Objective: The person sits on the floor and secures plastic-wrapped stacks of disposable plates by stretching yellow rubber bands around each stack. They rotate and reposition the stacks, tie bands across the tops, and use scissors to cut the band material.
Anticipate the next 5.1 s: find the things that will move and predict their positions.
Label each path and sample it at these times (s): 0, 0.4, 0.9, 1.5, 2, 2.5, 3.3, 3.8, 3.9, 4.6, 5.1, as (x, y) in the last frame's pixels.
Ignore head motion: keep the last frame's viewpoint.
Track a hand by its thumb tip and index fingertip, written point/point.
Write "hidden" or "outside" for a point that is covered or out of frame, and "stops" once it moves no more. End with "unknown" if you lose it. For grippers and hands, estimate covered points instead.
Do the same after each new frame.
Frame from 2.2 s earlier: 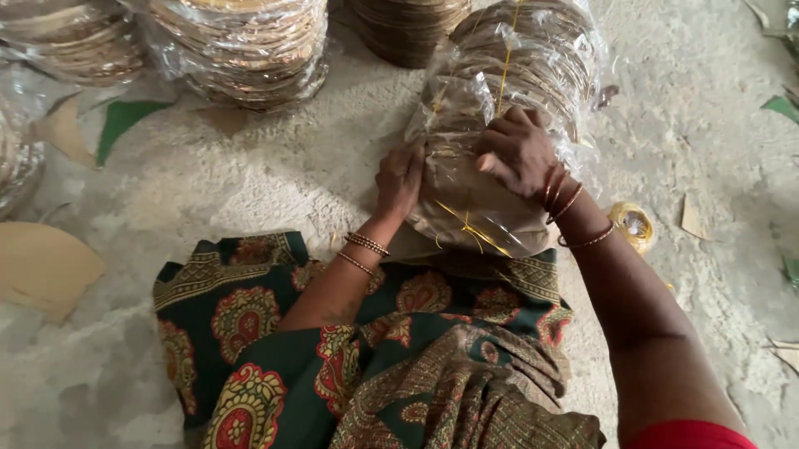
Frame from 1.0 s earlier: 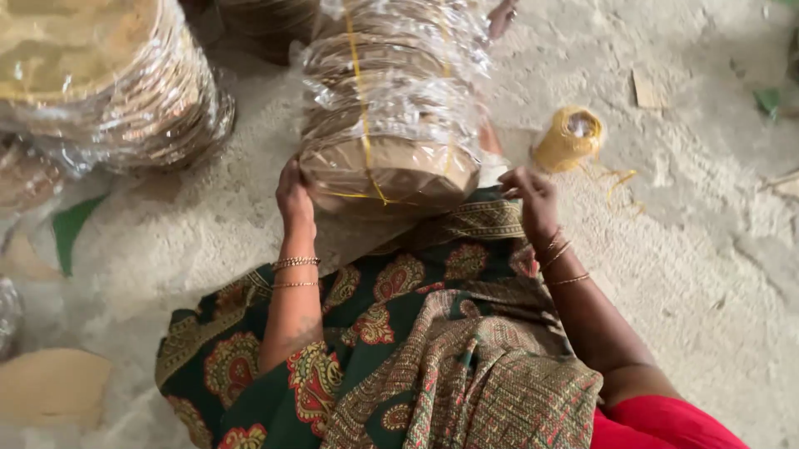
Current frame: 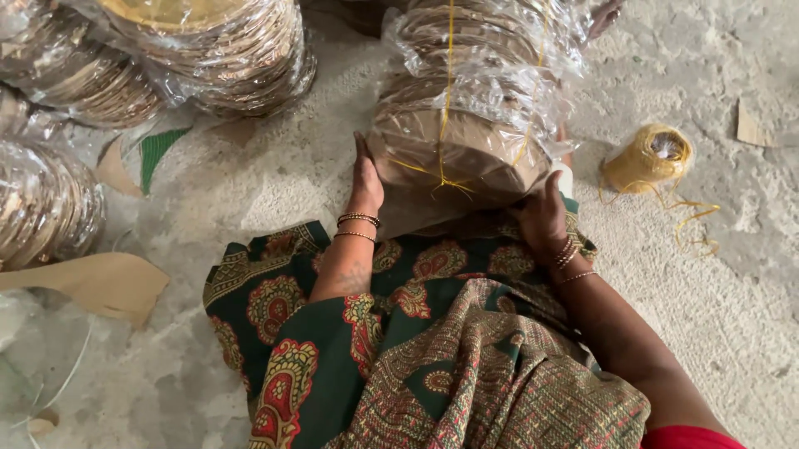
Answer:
plastic-wrapped stack of large gold plates: (474, 94) (484, 96) (456, 114) (426, 111) (424, 106) (431, 110) (442, 103) (448, 110) (452, 104) (450, 100) (417, 112)
left hand: (355, 136)/(376, 134) (369, 121)/(375, 118) (402, 211)/(421, 203) (468, 319)/(483, 313) (449, 173)/(445, 152) (459, 175)/(435, 170) (450, 165)/(431, 156) (456, 179)/(441, 150) (458, 180)/(443, 152) (485, 210)/(494, 184) (354, 228)/(360, 184)
right hand: (560, 171)/(522, 161) (575, 173)/(522, 159) (659, 121)/(581, 112) (393, 232)/(405, 173) (480, 198)/(481, 189) (424, 230)/(428, 218) (514, 184)/(511, 178) (506, 171)/(503, 183) (513, 169)/(509, 180) (481, 205)/(482, 216) (388, 256)/(383, 243)

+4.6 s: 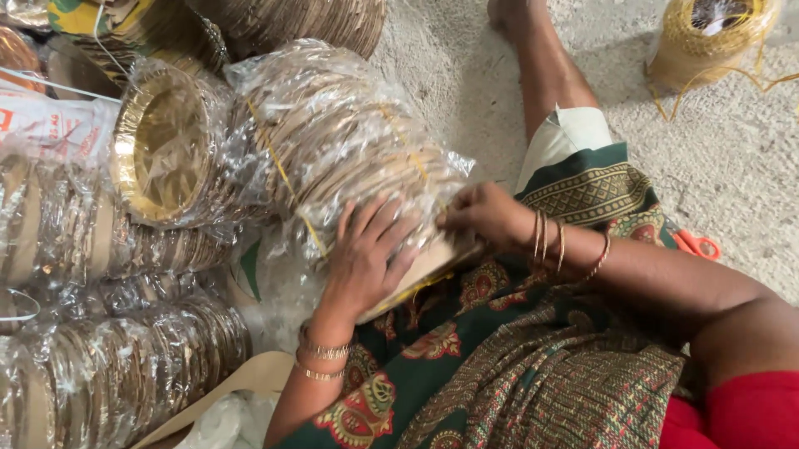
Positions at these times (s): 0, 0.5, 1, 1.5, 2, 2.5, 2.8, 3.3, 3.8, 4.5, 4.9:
plastic-wrapped stack of large gold plates: (343, 168) (325, 192) (315, 227) (313, 232) (288, 256) (280, 266) (278, 275) (287, 267) (306, 248) (314, 256) (312, 262)
left hand: (416, 247)/(415, 217) (316, 321)/(311, 279) (303, 306)/(283, 295) (302, 305)/(277, 293) (327, 325)/(317, 316) (335, 326)/(312, 316) (339, 322)/(314, 313) (320, 328)/(304, 316) (308, 311)/(300, 299) (355, 283)/(304, 275) (376, 271)/(312, 271)
right hand: (441, 222)/(451, 228) (359, 326)/(359, 310) (365, 321)/(337, 311) (347, 315)/(332, 310) (341, 305)/(316, 304) (343, 284)/(313, 298) (320, 293)/(305, 293) (326, 296)/(307, 297) (313, 280)/(294, 265) (417, 237)/(423, 245) (423, 232)/(425, 240)

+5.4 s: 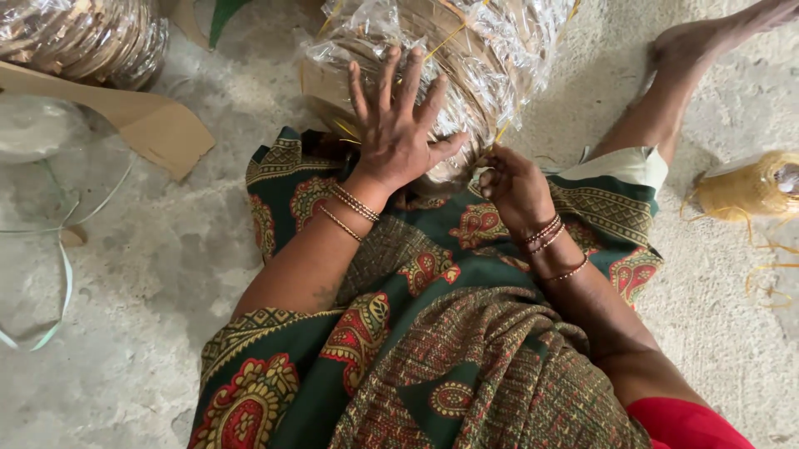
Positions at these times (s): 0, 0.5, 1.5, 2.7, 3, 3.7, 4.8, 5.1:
plastic-wrapped stack of large gold plates: (437, 69) (429, 64) (449, 28) (577, 66) (552, 78) (544, 80) (608, 35) (609, 41)
left hand: (467, 133)/(446, 70) (469, 132)/(443, 72) (337, 90)/(322, 54) (474, 17)/(492, 48) outside outside outside (398, 8)/outside
right hand: (503, 148)/(491, 154) (487, 150)/(488, 161) (548, 157)/(537, 162) (600, 132)/(578, 119) (604, 142)/(579, 132) (656, 97)/(606, 86) outside (708, 120)/(681, 73)

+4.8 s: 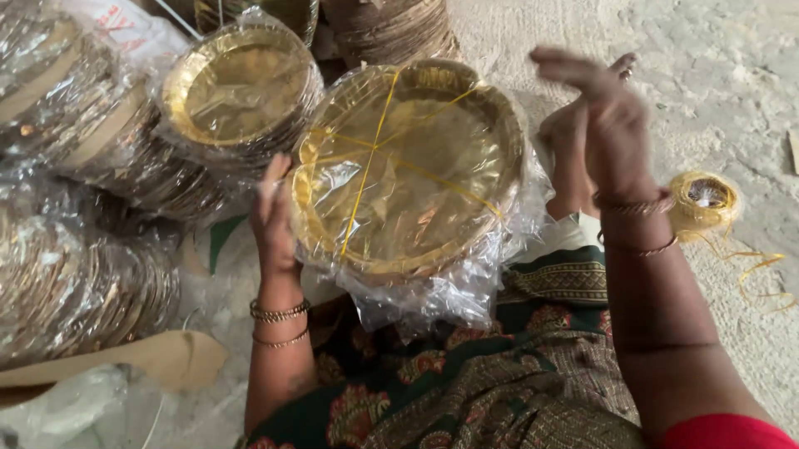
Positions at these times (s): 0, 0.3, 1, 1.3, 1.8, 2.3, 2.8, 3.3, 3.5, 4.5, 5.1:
plastic-wrapped stack of large gold plates: (412, 187) (400, 199) (422, 198) (439, 210) stops
length of yellow band: (758, 268) (758, 268) (758, 268) (758, 268) (692, 248) (585, 323) (488, 388) (413, 115) (395, 76) (361, 298) (466, 315)
left hand: (265, 197)/(272, 162) (301, 209)/(282, 165) (276, 249)/(264, 229) (217, 329)/(221, 317) (397, 349)/(402, 333) (504, 338)/(503, 335) (416, 354)/(418, 350) (192, 153)/(194, 153) (232, 124)/(231, 126) (365, 306)/(370, 309) (462, 300)/(467, 303)
right hand: (595, 102)/(550, 94) (519, 198)/(495, 172) (511, 199)/(508, 153) (597, 245)/(606, 234) (604, 233)/(600, 236) (478, 400)/(473, 387) (499, 384)/(483, 368) (595, 66)/(595, 69) (529, 55)/(526, 58) (525, 286)/(520, 275) (482, 335)/(472, 312)

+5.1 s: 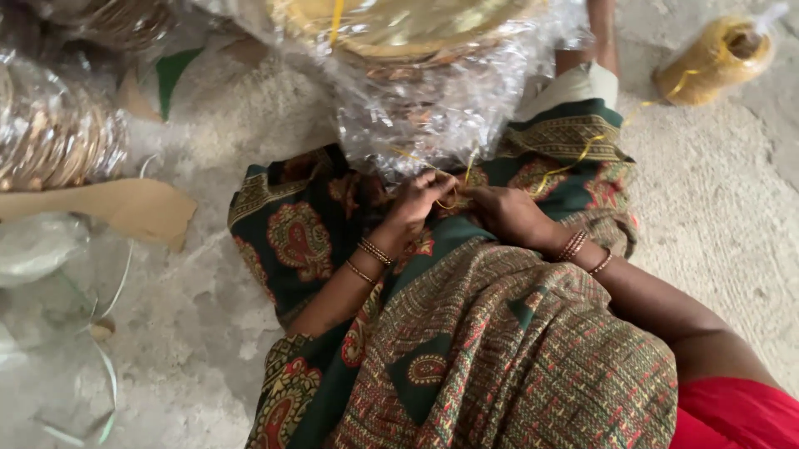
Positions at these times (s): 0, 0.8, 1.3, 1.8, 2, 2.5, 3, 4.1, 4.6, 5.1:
orange-handled scissors: hidden (613, 210) (651, 231) (678, 238) (600, 265) (547, 223) (563, 220) (695, 236) stops
length of yellow band: (456, 187) (480, 183) (479, 195) (481, 193) (480, 193) (476, 193) (475, 191) (441, 245) (507, 134) (509, 136)
left hand: (450, 180)/(455, 184) (437, 181)/(442, 191) (450, 192)/(458, 200) (451, 189)/(462, 200) (450, 187)/(461, 198) (449, 189)/(460, 199) (448, 189)/(457, 202) (421, 196)/(416, 210) (467, 160)/(470, 154) (474, 151)/(477, 145)
right hand: (468, 215)/(460, 190) (617, 218)/(619, 220) (638, 240)/(646, 253) (665, 256)/(648, 257) (615, 283)/(594, 290) (553, 242)/(555, 261) (564, 238)/(560, 257) (500, 142)/(498, 133) (480, 141)/(471, 135) (508, 133)/(496, 135)

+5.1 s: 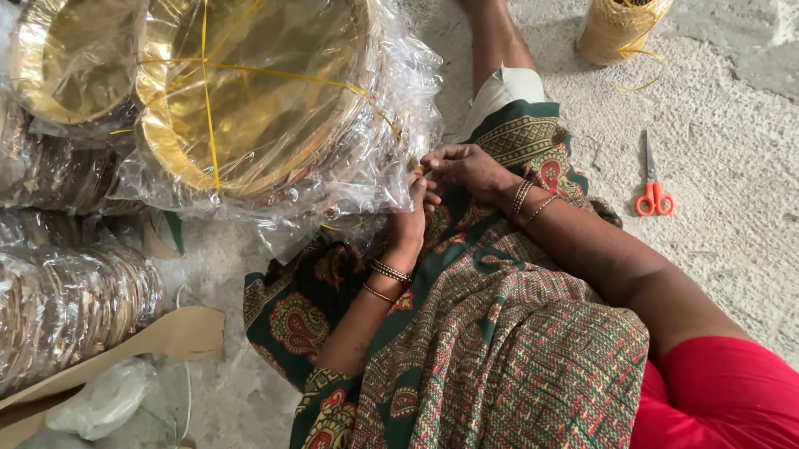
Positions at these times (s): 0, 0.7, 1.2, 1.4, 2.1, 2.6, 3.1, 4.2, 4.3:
length of yellow band: (418, 168) (417, 195) (425, 202) (422, 201) (425, 196) (436, 185) (424, 169) (422, 190) (422, 190)
left hand: (423, 181)/(425, 174) (409, 210)/(404, 212) (426, 214)/(429, 201) (424, 218)/(426, 205) (422, 203)/(436, 216) (435, 207)/(438, 199) (424, 209)/(428, 209) stops
right hand: (434, 159)/(426, 164) (455, 162)/(464, 161) (434, 223)/(431, 216) (428, 215)/(430, 209) (430, 200)/(423, 206) (445, 150)/(446, 155) (427, 128)/(429, 132) (429, 210)/(427, 203) (426, 209)/(425, 203)

